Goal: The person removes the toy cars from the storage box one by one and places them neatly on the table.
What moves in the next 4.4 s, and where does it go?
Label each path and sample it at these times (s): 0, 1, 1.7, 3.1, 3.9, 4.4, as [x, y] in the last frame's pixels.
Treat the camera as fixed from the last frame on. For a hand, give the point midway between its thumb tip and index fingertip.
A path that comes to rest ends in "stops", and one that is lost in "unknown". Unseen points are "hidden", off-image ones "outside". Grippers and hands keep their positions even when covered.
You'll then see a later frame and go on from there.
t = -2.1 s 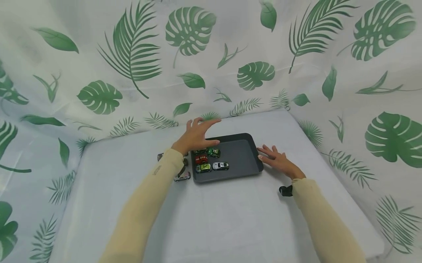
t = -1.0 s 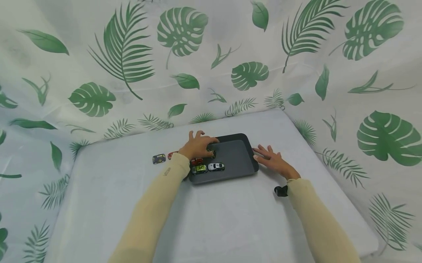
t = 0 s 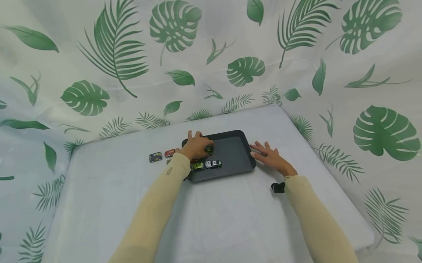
dark green toy car: [207, 150] [198, 143] [175, 146] [156, 164] stops
left hand: [219, 152] [209, 144] [187, 147] [168, 165] [170, 162] [178, 143]

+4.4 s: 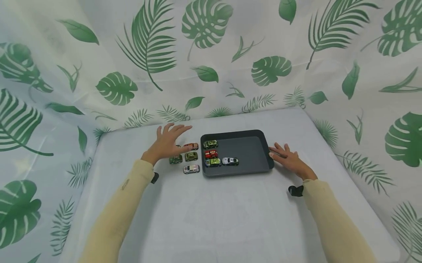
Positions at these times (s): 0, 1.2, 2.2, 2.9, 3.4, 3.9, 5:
white and black toy car: [230, 161] [230, 161] [230, 161] [233, 160] [233, 159] [233, 158] [222, 146]
left hand: [199, 138] [239, 123] [248, 146] [248, 157] [246, 159] [246, 159] [232, 149]

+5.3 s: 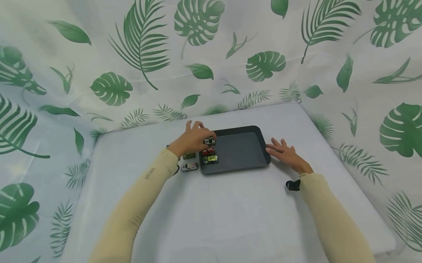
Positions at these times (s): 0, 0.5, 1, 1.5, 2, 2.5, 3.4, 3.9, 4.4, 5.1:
white and black toy car: [209, 141] [193, 142] [179, 152] [172, 163] [171, 168] stops
left hand: [219, 144] [203, 145] [189, 153] [182, 164] [181, 169] [182, 159] [212, 103] [236, 111] [238, 125] [229, 136]

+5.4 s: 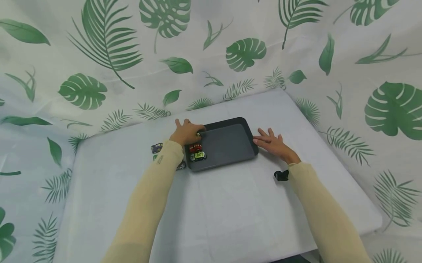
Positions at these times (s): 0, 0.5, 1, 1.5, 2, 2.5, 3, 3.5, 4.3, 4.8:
olive green and black toy car: [196, 135] [198, 136] [198, 137] [199, 131] [184, 132] [167, 136] [153, 140] [142, 147] [139, 152] [140, 153]
left hand: [211, 133] [207, 137] [207, 137] [209, 132] [195, 132] [179, 137] [164, 140] [153, 147] [152, 152] [154, 152]

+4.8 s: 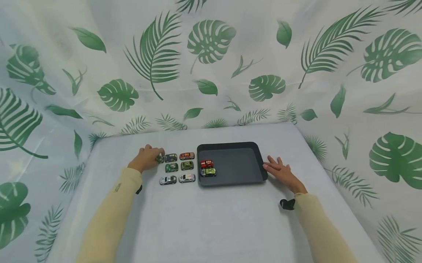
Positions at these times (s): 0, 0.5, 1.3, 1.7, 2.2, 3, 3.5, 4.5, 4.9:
red toy car: [207, 164] [207, 164] [207, 164] [207, 164] [207, 164] [207, 162] [209, 155] [168, 154] [159, 162]
left hand: [168, 160] [172, 154] [206, 136] [217, 150] [218, 162] [218, 163] [219, 156] [178, 154] [170, 162]

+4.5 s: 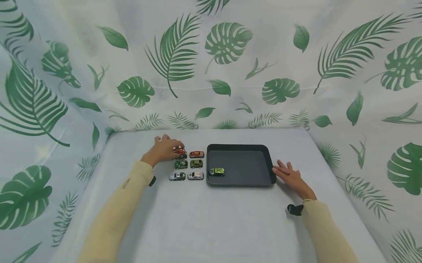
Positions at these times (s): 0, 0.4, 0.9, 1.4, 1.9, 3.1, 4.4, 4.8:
red toy car: [179, 151] [170, 158] [166, 165] stops
lime yellow toy car: [218, 172] [218, 172] [218, 172] [218, 172] [218, 172] [218, 172] [222, 158] [208, 149]
left hand: [189, 152] [181, 159] [176, 165] [178, 159] [202, 129] [238, 164] [231, 161] [218, 152]

